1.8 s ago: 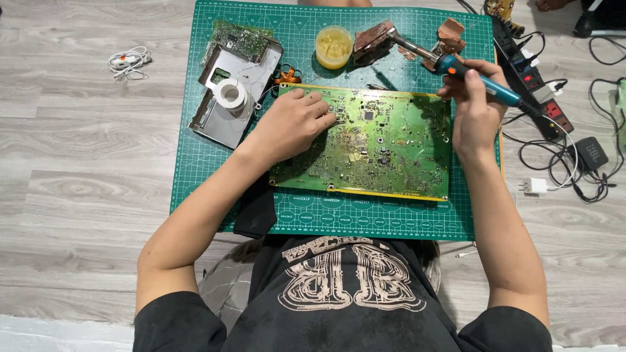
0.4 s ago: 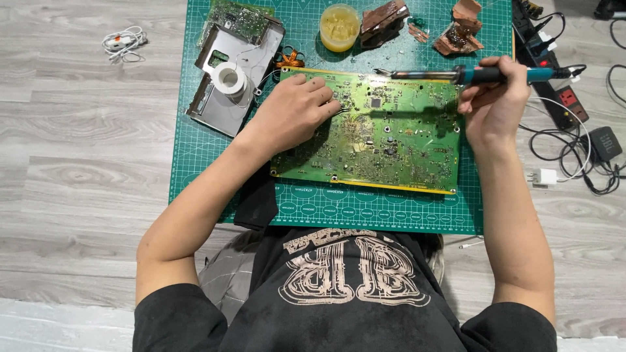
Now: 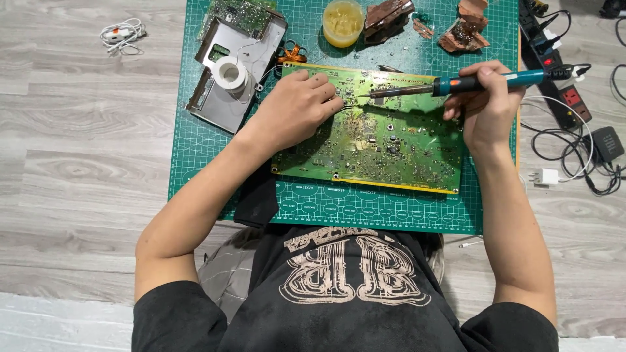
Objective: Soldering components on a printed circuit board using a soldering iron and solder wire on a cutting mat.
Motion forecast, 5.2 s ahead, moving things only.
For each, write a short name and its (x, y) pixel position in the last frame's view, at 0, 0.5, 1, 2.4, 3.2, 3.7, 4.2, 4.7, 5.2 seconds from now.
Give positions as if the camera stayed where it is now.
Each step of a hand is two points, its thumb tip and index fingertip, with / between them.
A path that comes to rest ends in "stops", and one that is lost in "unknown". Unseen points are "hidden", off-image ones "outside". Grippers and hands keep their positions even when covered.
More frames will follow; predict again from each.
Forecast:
teal soldering iron: (450, 86) (442, 88) (441, 89) (441, 92) stops
right hand: (485, 71)/(469, 75) (475, 74)/(461, 77) (472, 77)/(457, 79) (473, 84)/(457, 82) stops

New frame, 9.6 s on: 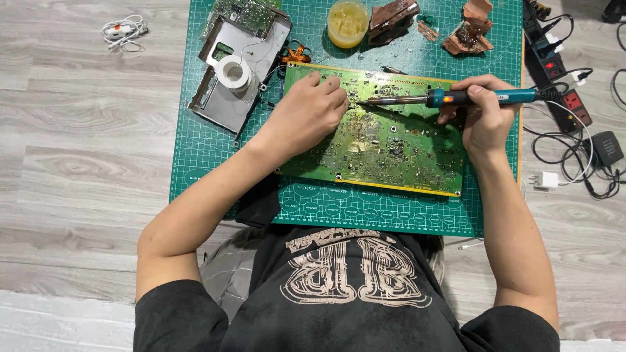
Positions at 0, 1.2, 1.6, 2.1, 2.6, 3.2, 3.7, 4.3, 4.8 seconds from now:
teal soldering iron: (444, 98) (448, 97) (477, 58) (468, 56) (468, 55) (469, 55) (468, 55) (469, 55) (483, 55)
right hand: (474, 89)/(458, 90) (480, 88)/(464, 88) (506, 70)/(496, 56) (477, 68)/(480, 53) (477, 66)/(479, 51) (484, 64)/(483, 49) (483, 64)/(481, 48) (486, 62)/(483, 48) (525, 59)/(497, 50)

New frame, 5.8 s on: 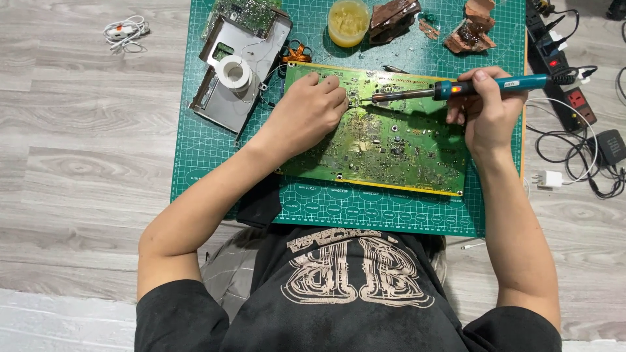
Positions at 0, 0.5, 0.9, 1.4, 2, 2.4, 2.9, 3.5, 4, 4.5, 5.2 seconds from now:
teal soldering iron: (451, 90) (446, 92) (445, 92) (444, 94) (443, 95) (444, 97) (449, 94) (444, 94) (444, 95) (459, 87) (476, 77)
curved metal tweezers: hidden hidden hidden hidden hidden hidden hidden hidden hidden (347, 109) (311, 82)
left hand: (336, 105)/(332, 102) (336, 105)/(332, 101) (335, 106)/(332, 101) (334, 106)/(332, 101) (335, 107)/(333, 101) (335, 108)/(333, 102) (334, 107)/(332, 102) (335, 107)/(331, 102) (334, 106)/(330, 102) (334, 106)/(335, 98) (303, 80)/(298, 71)
right hand: (477, 74)/(468, 82) (470, 78)/(461, 84) (470, 78)/(461, 83) (467, 83)/(459, 82) (468, 88)/(461, 87) (467, 88)/(461, 87) (474, 84)/(466, 84) (467, 86)/(461, 86) (468, 88)/(460, 88) (487, 78)/(477, 78) (510, 71)/(495, 73)

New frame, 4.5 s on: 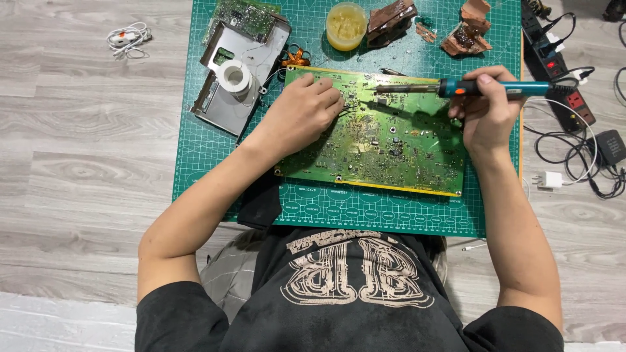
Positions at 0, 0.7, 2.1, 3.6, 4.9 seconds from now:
teal soldering iron: (456, 88) (472, 78) (473, 77) (525, 55) (440, 65)
curved metal tweezers: (345, 111) (311, 86) (295, 98) stops
white spool of solder wire: (235, 77) hidden hidden hidden (253, 60)
left hand: (333, 108)/(333, 100) (302, 83)/(297, 74) (249, 91)/(245, 88) (264, 46)/(257, 51) (248, 20)/(262, 3)
right hand: (483, 79)/(474, 80) (506, 72)/(491, 74) (507, 68)/(492, 71) (565, 57)/(545, 52) (445, 78)/(442, 61)

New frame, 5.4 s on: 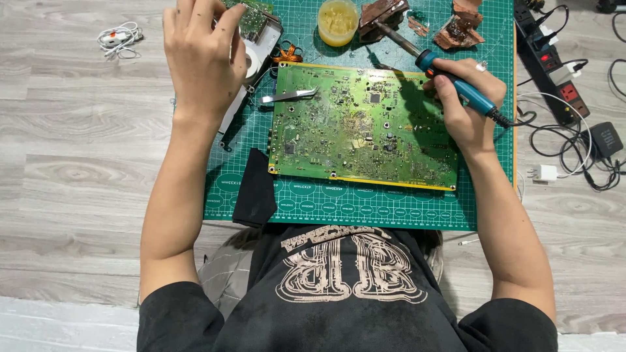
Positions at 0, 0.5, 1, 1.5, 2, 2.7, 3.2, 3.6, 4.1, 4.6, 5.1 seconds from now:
teal soldering iron: (432, 65) (431, 66) (432, 67) (432, 69) (434, 68) (435, 69) (433, 69) (442, 69) (526, 57) (522, 63) (517, 65)
left hand: (234, 26)/(242, 6) (225, 26)/(226, 19) (220, 25)/(221, 21) (194, 19)/(194, 3) (186, 2)/(198, 19) (259, 87)/(256, 28) (238, 49)/(235, 17) (192, 31)/outside (312, 58)/(316, 31) (329, 74)/(327, 66) (330, 76)/(333, 62)
right hand: (435, 79)/(435, 63) (431, 84)/(431, 67) (432, 85)/(431, 68) (433, 85)/(433, 68) (434, 86)/(435, 69) (438, 86)/(436, 69) (436, 86)/(435, 69) (447, 87)/(444, 69) (554, 62)/(536, 53) (559, 63)/(552, 65) (549, 66)/(545, 66)

